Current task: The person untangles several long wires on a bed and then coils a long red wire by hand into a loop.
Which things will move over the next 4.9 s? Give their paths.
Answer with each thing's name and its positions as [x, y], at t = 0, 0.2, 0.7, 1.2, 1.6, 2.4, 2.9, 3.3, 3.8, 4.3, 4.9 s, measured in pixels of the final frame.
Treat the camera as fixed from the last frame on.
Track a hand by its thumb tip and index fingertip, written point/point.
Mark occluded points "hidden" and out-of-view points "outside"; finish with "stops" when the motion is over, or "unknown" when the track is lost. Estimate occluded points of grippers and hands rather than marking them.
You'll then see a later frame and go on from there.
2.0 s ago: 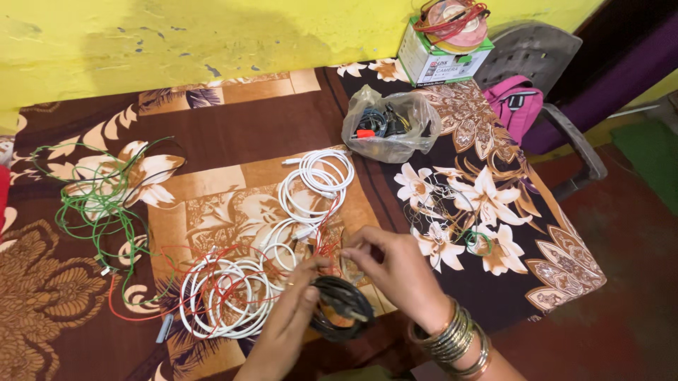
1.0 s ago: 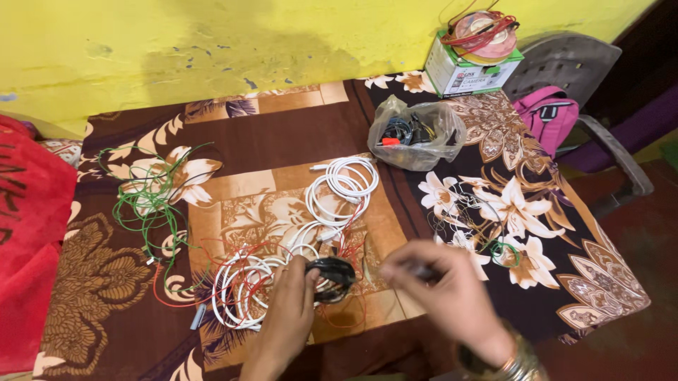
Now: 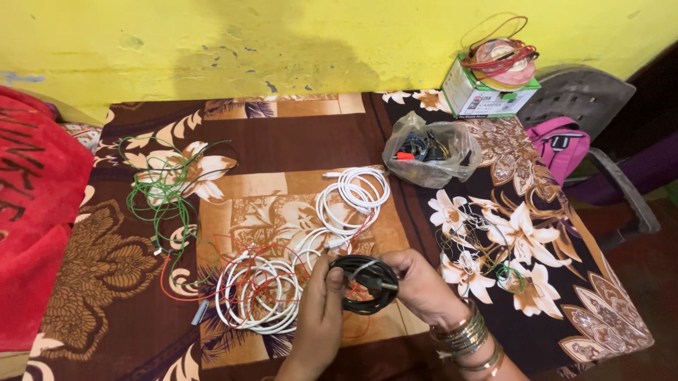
coiled black cable with grey tie: [364, 285] [367, 282] [365, 286] [377, 306] [360, 281] [324, 253] [371, 277] [386, 296] [390, 314] [373, 287] [336, 261]
left hand: [337, 273]/[346, 262] [338, 270]/[345, 258] [335, 271]/[342, 257] [356, 286]/[350, 291] [349, 271]/[338, 275] [307, 254]/[315, 264] [351, 267]/[356, 269] [368, 281]/[362, 272] [373, 299]/[369, 289] [356, 272]/[355, 280] [328, 262]/[321, 263]
right hand: [371, 284]/[364, 275] [364, 301]/[360, 291] [360, 291]/[353, 277] [396, 244]/[399, 238] [377, 291]/[379, 291] [381, 369]/[397, 367] [405, 265]/[396, 260] [373, 307]/[370, 297] [388, 271]/[384, 271] [373, 297]/[378, 294] [436, 330]/[428, 322]

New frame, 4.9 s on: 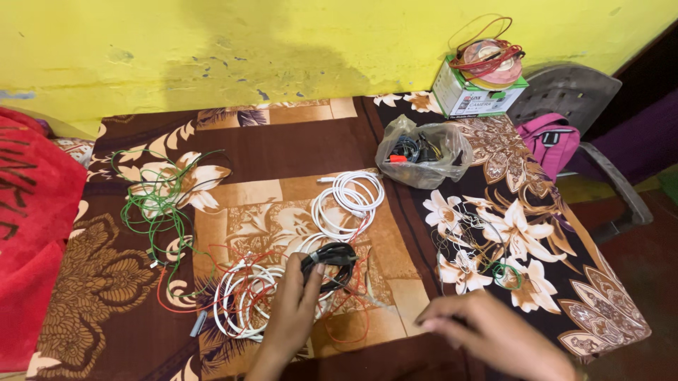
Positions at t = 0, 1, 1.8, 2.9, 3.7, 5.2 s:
coiled black cable with grey tie: [328, 267] [383, 312] [362, 290] [383, 309] [360, 296] [372, 312]
left hand: [320, 269]/[313, 269] [365, 313]/[360, 297] [353, 287]/[352, 289] [365, 302]/[360, 290] [353, 288]/[338, 290] [358, 312]/[349, 301]
right hand: [430, 331]/[422, 323] [377, 281]/[378, 278] [367, 344]/[367, 333] [365, 320]/[367, 309] [371, 307]/[378, 302] [367, 264]/[370, 279]

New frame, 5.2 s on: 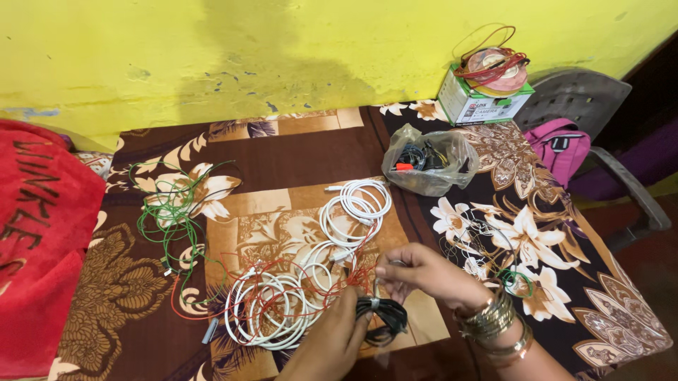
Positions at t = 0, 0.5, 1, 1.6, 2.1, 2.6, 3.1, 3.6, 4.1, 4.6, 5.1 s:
coiled black cable with grey tie: [381, 319] [371, 295] [383, 310] [381, 316] [382, 320] [368, 299] [377, 312] [380, 318] [368, 313] [359, 297] [385, 258]
left hand: [367, 318]/[358, 307] [345, 286]/[350, 294] [371, 306]/[368, 297] [360, 307]/[362, 291] [371, 316]/[361, 299] [363, 301]/[362, 294] [368, 308]/[367, 298] [362, 309]/[359, 297] [356, 295]/[353, 300] [364, 295]/[361, 297] [369, 252]/[371, 244]
right hand: [376, 270]/[378, 284] [361, 322]/[359, 310] [428, 264]/[418, 266] [365, 321]/[364, 300] [382, 283]/[386, 285] [366, 318]/[363, 305] [377, 297]/[371, 292] [382, 297]/[375, 297] [371, 302]/[376, 295] [365, 310]/[374, 306] [380, 237]/[370, 234]

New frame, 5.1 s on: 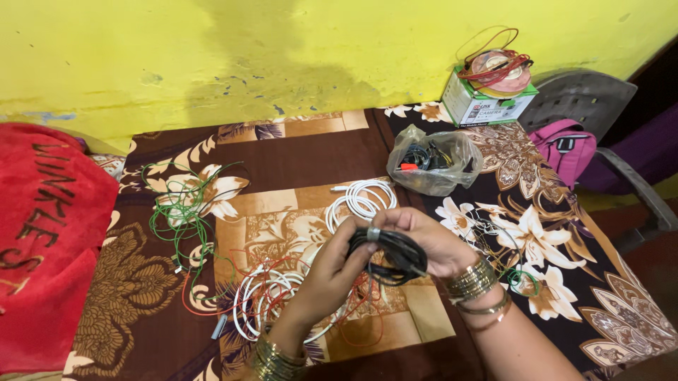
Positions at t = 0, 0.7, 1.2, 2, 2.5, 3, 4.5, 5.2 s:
coiled black cable with grey tie: [389, 255] [383, 260] [387, 236] [384, 235] [382, 233] [386, 235] [362, 245] [361, 229]
left hand: [373, 249]/[375, 240] [370, 251]/[366, 239] [364, 222]/[379, 219] [355, 235]/[356, 224] [376, 251]/[371, 241] [382, 249]/[379, 245] [362, 213]/[369, 201] [379, 242]/[366, 234]
right hand: [384, 234]/[374, 231] [378, 218]/[378, 223] [404, 200]/[399, 208] [403, 193]/[396, 202] [400, 202]/[394, 209] [410, 207]/[403, 213] [384, 214]/[377, 208] [384, 226]/[385, 221]

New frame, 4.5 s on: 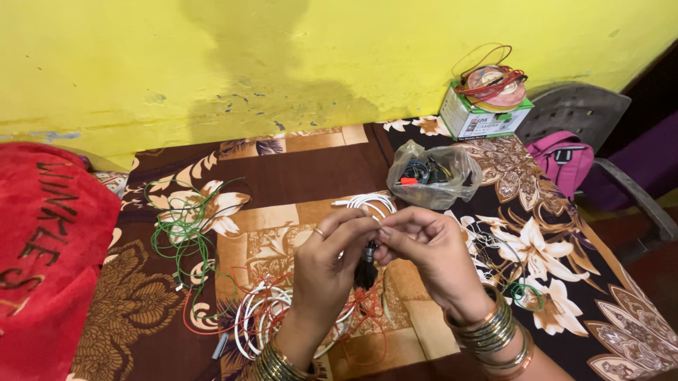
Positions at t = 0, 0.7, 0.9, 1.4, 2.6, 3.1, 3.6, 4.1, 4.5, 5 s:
coiled black cable with grey tie: [367, 265] [365, 248] [374, 269] [382, 240] [358, 252] [421, 216] [442, 185] [443, 180] [441, 173] [441, 173]
left hand: [366, 232]/[373, 221] [383, 262]/[371, 253] [384, 263]/[382, 250] [377, 246]/[374, 220] [332, 223]/[331, 228] [371, 203]/[360, 184] [417, 177]/[417, 157] [410, 163]/[425, 136] [397, 160]/[416, 140] [299, 260]/[309, 247]
right hand: [388, 233]/[380, 227] [387, 244]/[389, 239] [393, 244]/[404, 237] [404, 224]/[406, 213] [381, 244]/[379, 234] [423, 221]/[424, 205] [457, 179]/[448, 180] [441, 169]/[439, 160] [450, 177]/[461, 158] [372, 246]/[363, 236]

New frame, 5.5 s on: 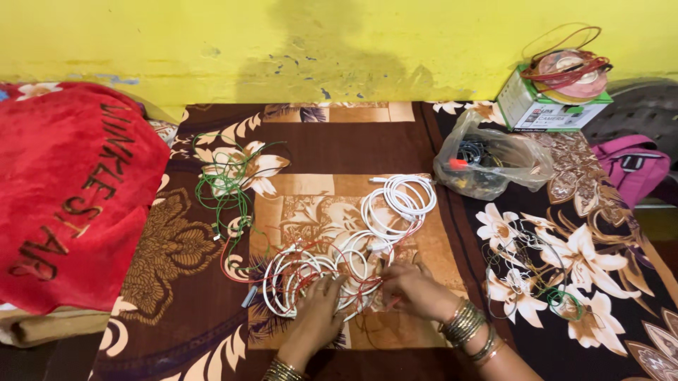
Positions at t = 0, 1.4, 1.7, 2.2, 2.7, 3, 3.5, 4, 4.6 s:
long thin red wire: [358, 284] [416, 150] [431, 169] [416, 185] [405, 209] [383, 215] [408, 222] [392, 204] [386, 213]
left hand: [342, 316]/[344, 274] [357, 168]/[388, 148] [361, 209]/[380, 204] [417, 194]/[403, 177] [382, 185]/[389, 181] [349, 175]/[356, 171] [405, 223]/[364, 178] [379, 199]/[380, 189] [352, 186]/[360, 200]
right hand: [385, 310]/[379, 295] [429, 215]/[419, 186] [451, 178]/[447, 148] [414, 200]/[445, 177] [448, 196]/[461, 182] [426, 195]/[418, 172] [436, 181]/[438, 196] [422, 203]/[427, 172] [460, 176]/[455, 176]

